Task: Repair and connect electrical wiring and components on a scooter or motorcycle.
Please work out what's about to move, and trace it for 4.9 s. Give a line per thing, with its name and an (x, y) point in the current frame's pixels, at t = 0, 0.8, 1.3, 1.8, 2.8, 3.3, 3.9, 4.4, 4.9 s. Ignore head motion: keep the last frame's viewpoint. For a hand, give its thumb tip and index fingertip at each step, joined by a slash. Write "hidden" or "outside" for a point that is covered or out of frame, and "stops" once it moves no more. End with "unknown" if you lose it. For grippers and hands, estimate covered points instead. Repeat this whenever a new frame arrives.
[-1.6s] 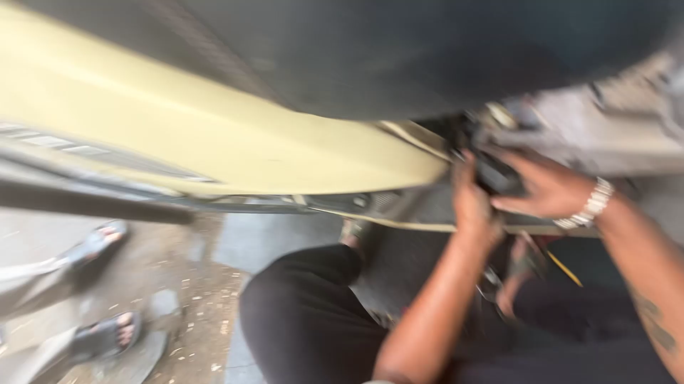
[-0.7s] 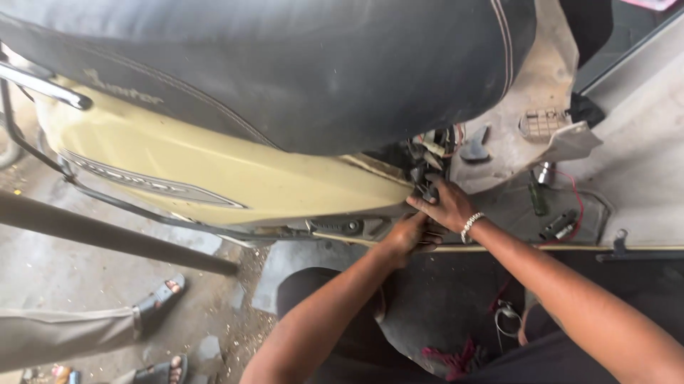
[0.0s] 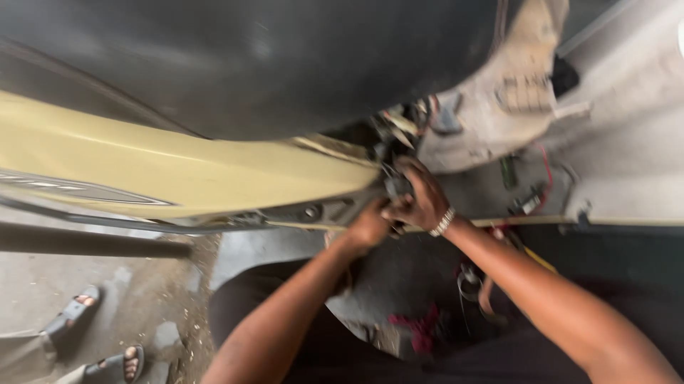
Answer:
black relay box: (398, 187) (398, 184) (400, 182) (401, 177) (425, 137) (412, 131) (406, 132) (402, 132) (398, 135)
left hand: (401, 202)/(402, 206) (415, 202)/(391, 216) (418, 197)/(394, 214) (407, 184)/(405, 207) (411, 150)/(389, 120) (395, 145)/(375, 120) (392, 150)/(368, 122) (390, 152)/(366, 124) (389, 155)/(359, 133)
right hand: (383, 216)/(400, 163) (392, 207)/(397, 169) (396, 197)/(401, 171) (394, 216)/(401, 168) (446, 120)/(422, 124) (361, 164)/(359, 152) (356, 164)/(348, 160) (352, 163)/(344, 162) (353, 169)/(344, 158)

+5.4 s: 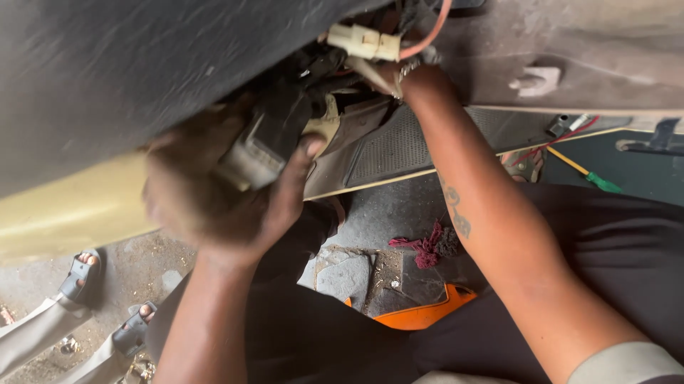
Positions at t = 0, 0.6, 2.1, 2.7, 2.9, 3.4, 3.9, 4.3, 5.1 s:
black relay box: (267, 139) (126, 161) (368, 127) (346, 148) (346, 148) (346, 148) (346, 148) (339, 138) (379, 88)
left hand: (313, 145)/(227, 123) (198, 151)/(156, 116) (382, 160)/(379, 127) (315, 75)/(306, 65) (296, 58)/(290, 54) (342, 71)/(340, 57) (352, 92)/(357, 45) (365, 125)/(353, 77) (351, 126)/(350, 120)
right hand: (349, 57)/(367, 71) (319, 67)/(316, 49) (341, 48)/(336, 33) (347, 50)/(338, 35) (362, 55)/(353, 49) (401, 71)/(393, 75) (406, 122)/(399, 107) (382, 139)/(380, 124) (398, 101)/(394, 112)

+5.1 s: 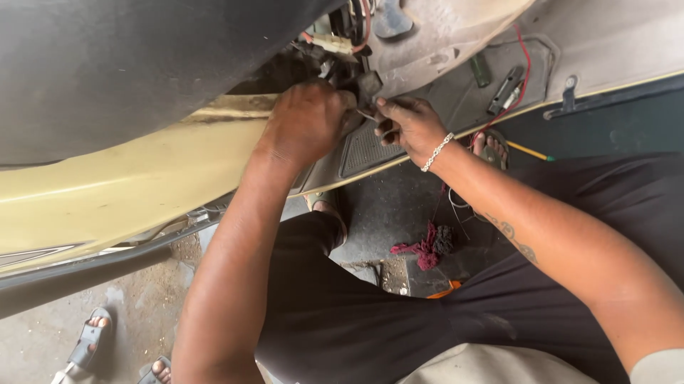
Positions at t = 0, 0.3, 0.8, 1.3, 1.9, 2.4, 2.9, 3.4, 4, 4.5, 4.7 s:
red plug connector on black cable: (363, 112) (366, 107) (352, 99) hidden hidden hidden (345, 99) (346, 105) (348, 107) (347, 109) (346, 103)
left hand: (351, 115)/(349, 112) (350, 111)/(352, 92) (334, 84)/(328, 89) (333, 93)/(323, 96) (327, 103)/(327, 101) (333, 116)/(321, 97) (327, 118)/(323, 98) (329, 100)/(334, 98) (339, 102)/(332, 103) (333, 106)/(330, 104) (331, 103)/(331, 102)
right hand: (380, 101)/(379, 112) (381, 96)/(375, 105) (388, 84)/(379, 93) (344, 73)/(367, 34) (356, 72)/(383, 47) (347, 114)/(353, 107) (360, 99)/(362, 100) (366, 105)/(360, 101) (361, 109)/(363, 103) (351, 111)/(359, 110) (354, 100)/(360, 100)

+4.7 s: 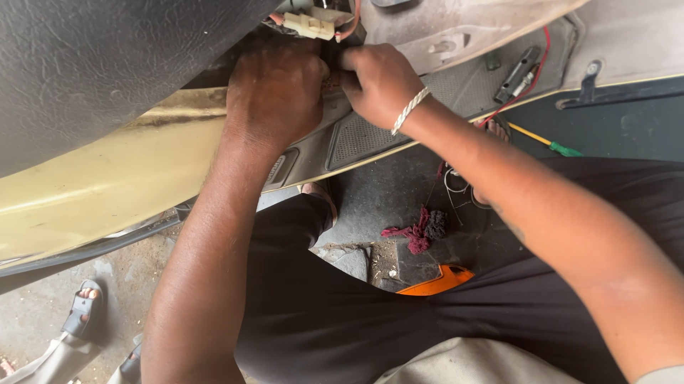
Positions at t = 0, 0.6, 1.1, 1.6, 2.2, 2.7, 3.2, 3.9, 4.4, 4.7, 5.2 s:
red plug connector on black cable: (332, 80) (333, 88) (338, 88) (334, 85) (333, 90) (335, 96) (398, 131) (392, 129) (388, 133) stops
left hand: (313, 82)/(313, 80) (329, 90)/(331, 86) (330, 90)/(326, 82) (321, 89)/(319, 79) (325, 92)/(316, 89) (326, 93)/(321, 87) (302, 82)/(310, 79) (306, 83)/(307, 84) (302, 80)/(302, 83) (297, 82)/(300, 85) (288, 111)/(306, 100)
right hand: (343, 76)/(350, 76) (346, 92)/(351, 89) (348, 89)/(352, 87) (341, 93)/(344, 86) (339, 92)/(348, 91) (343, 101)/(350, 97) (396, 136)/(388, 126) (383, 136)/(379, 134) (380, 140)/(382, 136) (379, 143)/(385, 140) (380, 137)/(368, 127)

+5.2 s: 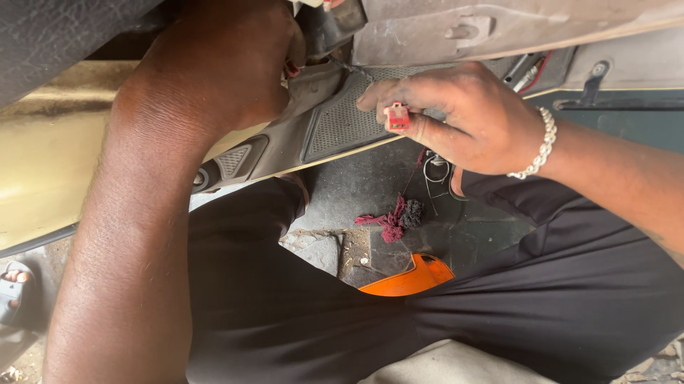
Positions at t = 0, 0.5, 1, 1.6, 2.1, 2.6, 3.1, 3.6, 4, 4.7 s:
red plug connector on black cable: (398, 117) (410, 89) (388, 106) (362, 105) (334, 118) (330, 81) (345, 95) (351, 116) (344, 131) (348, 128)
red jumper wire: (540, 70) (540, 70) (540, 70) (540, 70) (472, 110) (548, 39) (497, 102) (486, 111) (588, 123) hidden
left hand: (271, 81)/(294, 68) (272, 85)/(301, 67) (301, 62)/(282, 49) (369, 126)/(372, 67) (332, 131)/(341, 111) (342, 88)/(319, 71) (347, 109)/(346, 86) (358, 131)/(351, 107) (351, 148)/(348, 124) (353, 142)/(358, 108)
right hand: (388, 122)/(373, 108) (400, 93)/(384, 83) (387, 115)/(376, 90) (370, 112)/(358, 100) (492, 84)/(495, 74) (462, 141)/(459, 123) outside outside outside (379, 169)/(382, 116)

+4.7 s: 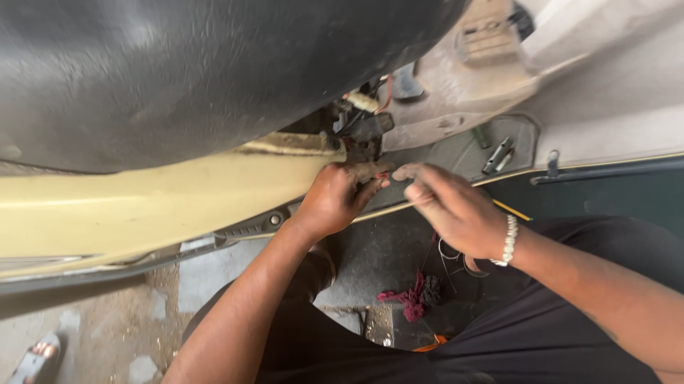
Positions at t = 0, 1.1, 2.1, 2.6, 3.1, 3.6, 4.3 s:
red plug connector on black cable: (383, 176) (372, 183) (372, 180) (378, 180) (369, 181) (365, 182) (363, 180)
red jumper wire: hidden (424, 226) (405, 171) (410, 175) (396, 174) (387, 176) (395, 215)
left hand: (386, 185)/(389, 165) (371, 190)/(383, 173) (368, 185)/(359, 179) (371, 186)/(366, 179) (364, 186)/(360, 181) (360, 187)/(358, 181) (357, 184)/(355, 177)
right hand: (406, 199)/(405, 168) (433, 178)/(432, 190) (390, 177)/(389, 174) (390, 180)/(391, 176) (383, 178)/(384, 175) (380, 183)/(385, 177) (379, 179)/(380, 172)

